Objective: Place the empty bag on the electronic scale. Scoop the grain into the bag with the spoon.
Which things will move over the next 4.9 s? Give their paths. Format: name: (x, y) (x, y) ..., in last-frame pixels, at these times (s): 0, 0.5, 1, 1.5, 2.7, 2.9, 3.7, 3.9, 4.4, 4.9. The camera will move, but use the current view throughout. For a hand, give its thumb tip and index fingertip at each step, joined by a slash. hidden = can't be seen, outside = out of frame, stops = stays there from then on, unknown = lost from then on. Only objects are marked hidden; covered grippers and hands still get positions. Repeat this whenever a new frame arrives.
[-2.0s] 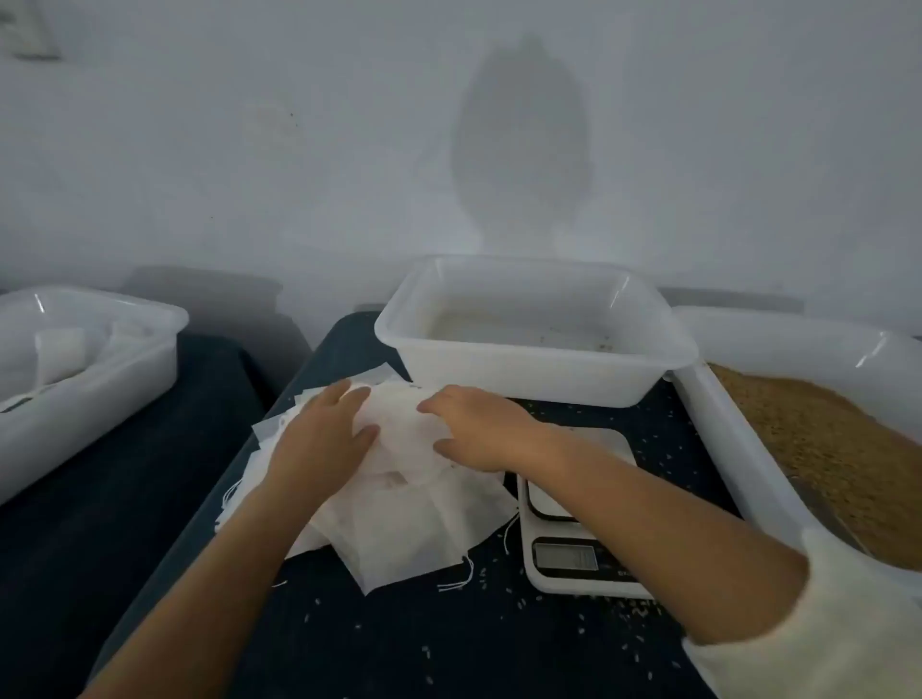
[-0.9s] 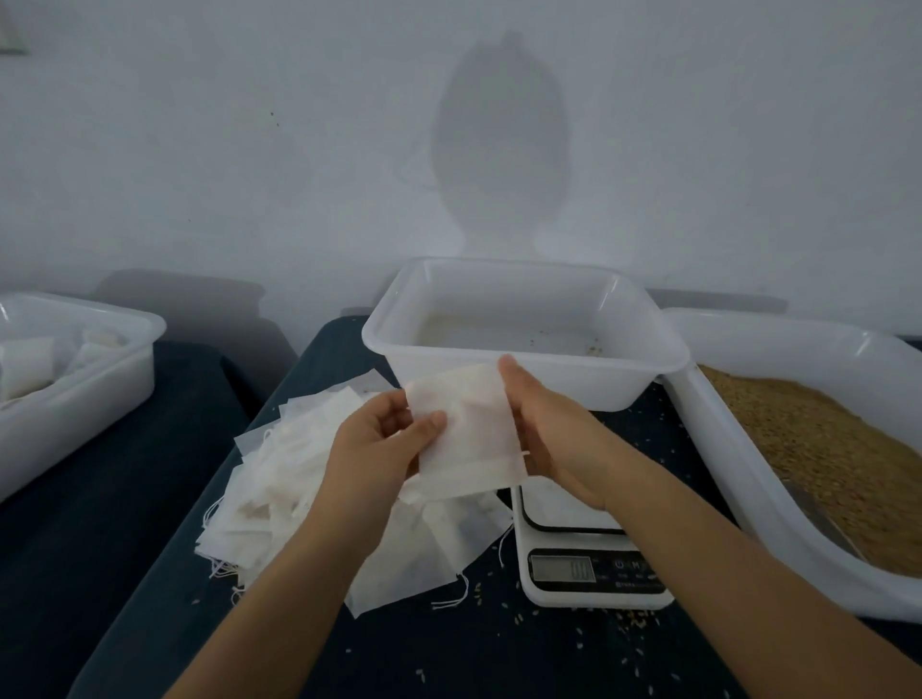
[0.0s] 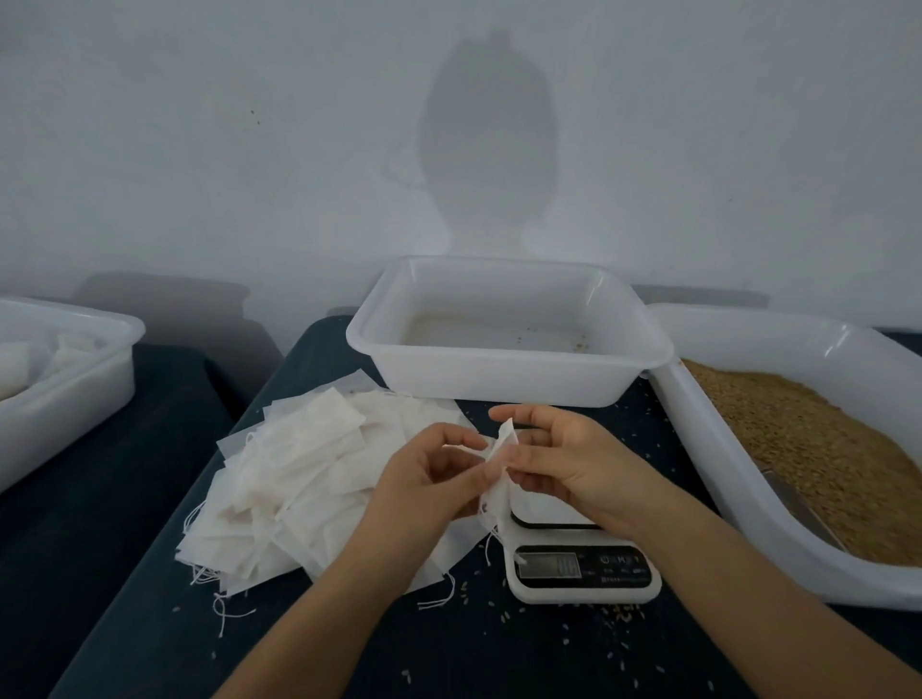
white drawstring filter bag: (497, 473) (519, 485) (522, 491) (596, 479) (592, 473) (592, 471) (587, 462) (596, 456) (583, 444) (572, 446)
clear plastic scoop: (797, 507) (797, 507) (797, 507) (790, 498) (797, 413) (829, 406) (811, 430) (816, 435) (818, 391) (710, 424)
left hand: (500, 465)/(492, 450) (523, 521)/(506, 501) (535, 468)/(524, 465) (600, 457)/(603, 454) (594, 448)/(604, 443) (591, 449)/(602, 446) (587, 440)/(595, 434) (597, 436)/(608, 433) (585, 415)/(595, 411) (575, 426)/(580, 421)
right hand: (492, 454)/(480, 417) (523, 467)/(495, 432) (536, 452)/(521, 422) (774, 510)/(830, 520) (821, 400)/(850, 393) (848, 391)/(869, 372) (841, 446)/(859, 446) (847, 455)/(858, 452) (881, 431)/(856, 416) (791, 447)/(749, 428)

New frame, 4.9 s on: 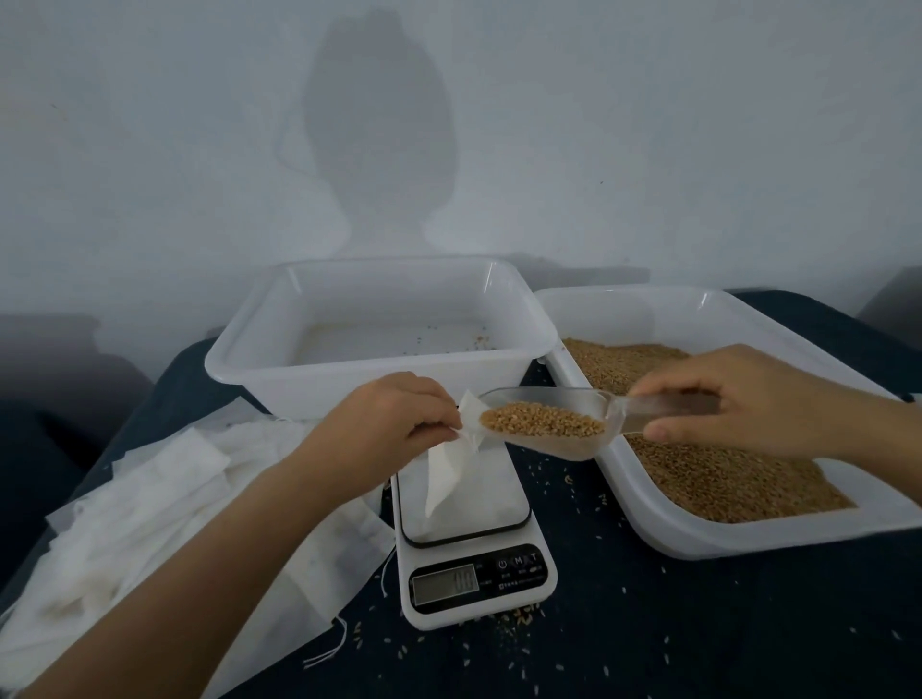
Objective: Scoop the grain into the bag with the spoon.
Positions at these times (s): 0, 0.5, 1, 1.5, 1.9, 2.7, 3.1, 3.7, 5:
white drawstring filter bag: (451, 458) (448, 475) (452, 483) (464, 468) (586, 331) (602, 387) (606, 382) (603, 328) (470, 458)
clear plastic scoop: (569, 421) (568, 425) (563, 415) (571, 391) (740, 264) (661, 328) (648, 315) (729, 335) (632, 399)
left hand: (454, 435)/(459, 430) (472, 449)/(479, 439) (486, 451)/(495, 440) (503, 421)/(510, 414) (641, 286)/(643, 282) (604, 361)/(606, 365) (601, 358)/(601, 370) (584, 290)/(591, 290) (479, 392)/(461, 375)
right hand: (646, 431)/(613, 415) (651, 421)/(611, 410) (618, 393)/(605, 388) (626, 369)/(614, 359) (847, 212)/(794, 208) (704, 298)/(690, 276) (688, 273)/(665, 256) (750, 351)/(756, 351) (652, 426)/(674, 416)

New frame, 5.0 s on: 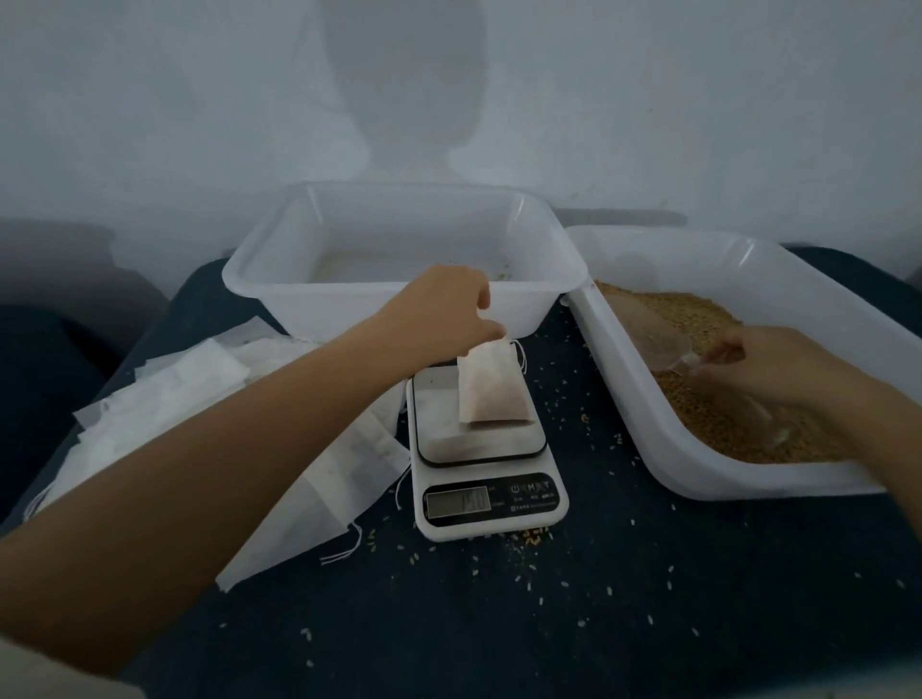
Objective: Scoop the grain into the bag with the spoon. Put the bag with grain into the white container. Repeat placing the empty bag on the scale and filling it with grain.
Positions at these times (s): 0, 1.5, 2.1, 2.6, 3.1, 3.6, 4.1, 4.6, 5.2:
white drawstring filter bag: (491, 383) (497, 388) (478, 290) (500, 270) (521, 284) (534, 286) stops
white drawstring filter bag: hidden hidden hidden hidden hidden (332, 392) (341, 376) (314, 375) (215, 359)
clear plastic scoop: (660, 343) (639, 335) stops
left hand: (505, 319)/(485, 302) (394, 425)/(397, 430) (356, 423)/(360, 428) (296, 421)/(298, 422) (277, 443)/(284, 425) (283, 415)/(293, 394) (277, 414)/(275, 409) (305, 354)/(285, 366) (251, 368)/(231, 267)
right hand: (678, 370)/(702, 363) (468, 354)/(483, 331) (470, 273)/(502, 268) (495, 265)/(507, 266) (536, 279)/(524, 285) (337, 402)/(342, 383) (358, 367)/(357, 353) (325, 342)/(339, 340) (237, 362)/(274, 366)

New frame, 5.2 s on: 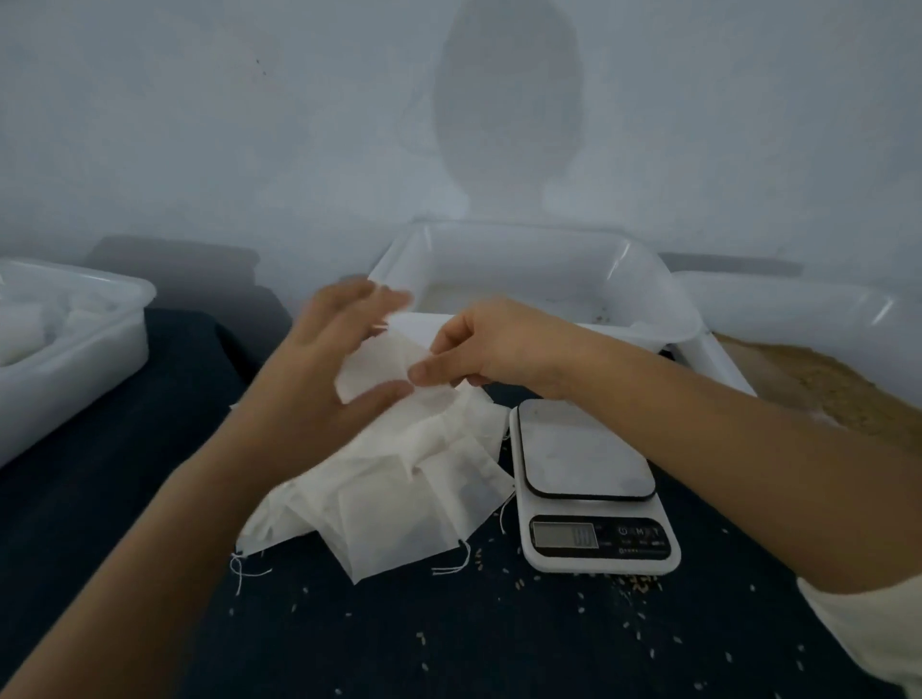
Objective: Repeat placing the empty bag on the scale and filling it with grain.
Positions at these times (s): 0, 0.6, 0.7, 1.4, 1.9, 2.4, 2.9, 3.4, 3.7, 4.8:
white drawstring filter bag: (386, 372) (553, 367) (559, 359) (594, 374) (620, 398) (614, 406) (602, 400) (582, 403) (575, 400) (586, 399)
clear plastic scoop: (771, 380) (771, 380) (771, 380) (771, 380) (794, 374) (781, 385) (791, 345) (809, 403) (763, 378) (791, 381)
left hand: (421, 383)/(419, 298) (578, 367)/(557, 351) (581, 371)/(565, 354) (598, 360)/(587, 362) (628, 380)/(620, 379) (622, 383)/(617, 380) (606, 374)/(608, 373) (588, 369)/(594, 364) (580, 371)/(586, 366) (590, 372)/(596, 368)
right hand: (400, 376)/(432, 383) (548, 338)/(554, 341) (555, 342)/(564, 338) (703, 299)/(716, 317) (812, 403)/(844, 412) (792, 387)/(833, 399) (812, 353)/(821, 358) (836, 405)/(865, 422) (778, 368)/(788, 381) (809, 390)/(821, 396)

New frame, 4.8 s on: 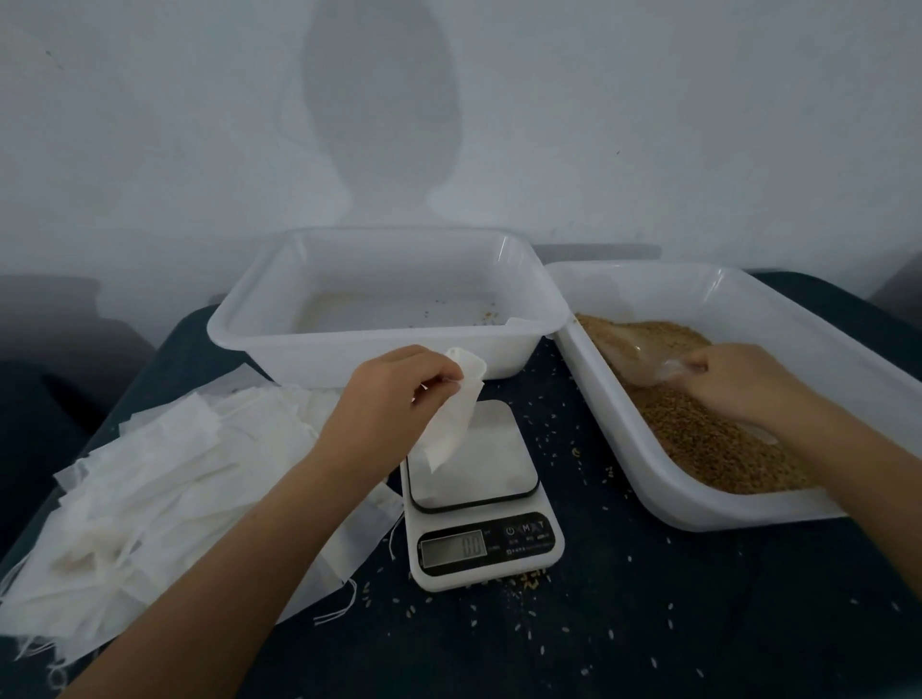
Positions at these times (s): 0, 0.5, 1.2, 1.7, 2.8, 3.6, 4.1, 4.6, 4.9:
white drawstring filter bag: (452, 408) (446, 406) (449, 399) (424, 420) (417, 458) (420, 457) (429, 458) stops
clear plastic scoop: (641, 360) (641, 352) (639, 308) (542, 391) (532, 399) (510, 386) (513, 383) (503, 373) (500, 372)
left hand: (453, 380)/(459, 375) (448, 373)/(453, 370) (447, 375)/(451, 375) (424, 396)/(431, 396) (455, 429)/(462, 425) (440, 424)/(446, 417) (449, 427)/(453, 424) (446, 425)/(446, 426) (440, 420)/(442, 419)
right hand: (659, 365)/(672, 368) (665, 361)/(677, 355) (685, 329)/(670, 311) (608, 401)/(578, 377) (587, 387)/(555, 379) (563, 368)/(558, 351) (554, 358)/(554, 340) (541, 356)/(520, 316) (535, 346)/(531, 314)

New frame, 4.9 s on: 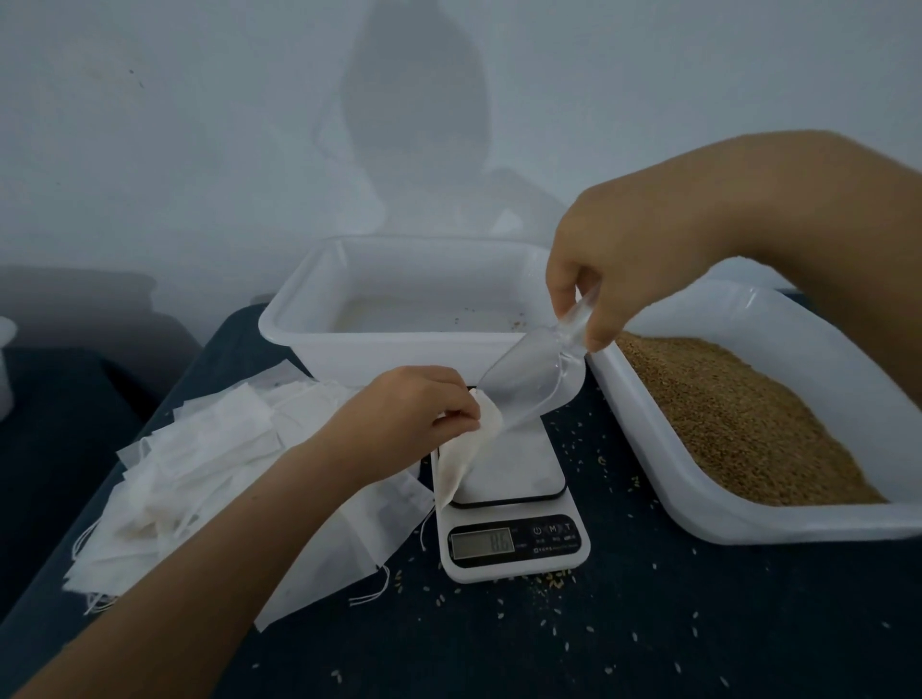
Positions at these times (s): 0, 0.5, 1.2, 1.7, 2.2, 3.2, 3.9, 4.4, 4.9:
white drawstring filter bag: (465, 448) (474, 437) (494, 419) (490, 426) (504, 437) (495, 433) (495, 433) (493, 433) (512, 422)
clear plastic scoop: (539, 373) (691, 311) (674, 385) stops
left hand: (477, 418)/(479, 418) (477, 392)/(469, 396) (508, 381)/(507, 358) (498, 384)/(504, 382) (507, 386)/(509, 383) (440, 425)/(431, 449) (434, 434)/(440, 419) (458, 412)/(453, 373) (498, 374)/(497, 370)
right hand: (573, 351)/(570, 321) (723, 321)/(738, 335) (695, 410)/(713, 408) (672, 357)/(672, 359) (662, 372)/(662, 372) (528, 381)/(541, 430) (539, 391)/(539, 414) (487, 396)/(484, 365) (493, 367)/(511, 377)

